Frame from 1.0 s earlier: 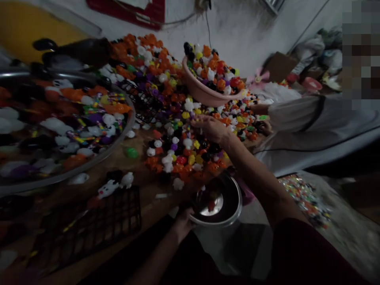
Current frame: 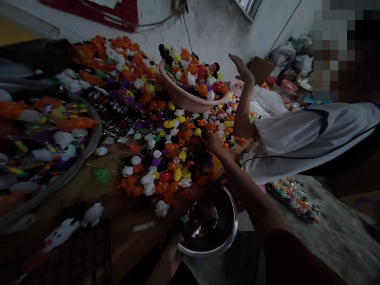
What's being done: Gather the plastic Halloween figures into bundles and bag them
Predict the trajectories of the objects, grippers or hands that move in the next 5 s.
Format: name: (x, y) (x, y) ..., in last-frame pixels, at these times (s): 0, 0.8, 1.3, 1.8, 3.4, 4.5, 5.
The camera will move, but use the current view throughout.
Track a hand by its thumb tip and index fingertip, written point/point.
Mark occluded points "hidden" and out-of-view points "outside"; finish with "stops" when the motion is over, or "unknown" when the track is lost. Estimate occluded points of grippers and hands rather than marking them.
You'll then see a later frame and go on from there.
bunch of orange and white plastic figures: (148, 184) (148, 184) (148, 184) (148, 184) (139, 189) (124, 192) (124, 192)
left hand: (185, 237)/(184, 231) (184, 234)/(184, 228) (184, 235)/(184, 231) (186, 236)/(184, 231) (184, 225)/(186, 228) (184, 219)/(188, 222) (183, 219)/(188, 222)
right hand: (203, 139)/(203, 139) (210, 136)/(206, 135) (203, 145)/(203, 143) (185, 126)/(189, 122) (140, 222)/(130, 197) (134, 165)/(137, 166) (180, 195)/(183, 197)

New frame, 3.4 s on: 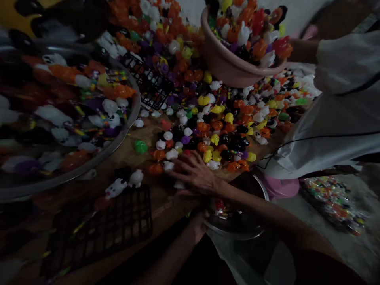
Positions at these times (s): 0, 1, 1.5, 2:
bunch of orange and white plastic figures: (172, 165) (160, 165) stops
right hand: (174, 194)/(166, 171) (169, 142)/(171, 142) (216, 180)/(218, 182) (178, 134)/(179, 132)

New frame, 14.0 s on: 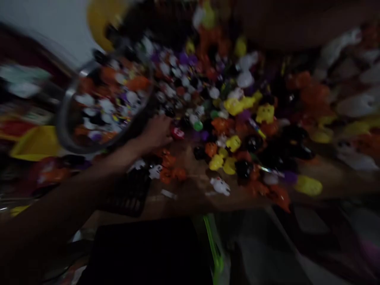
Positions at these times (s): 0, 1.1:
left hand: (170, 138)/(171, 125) (174, 126)/(172, 123)

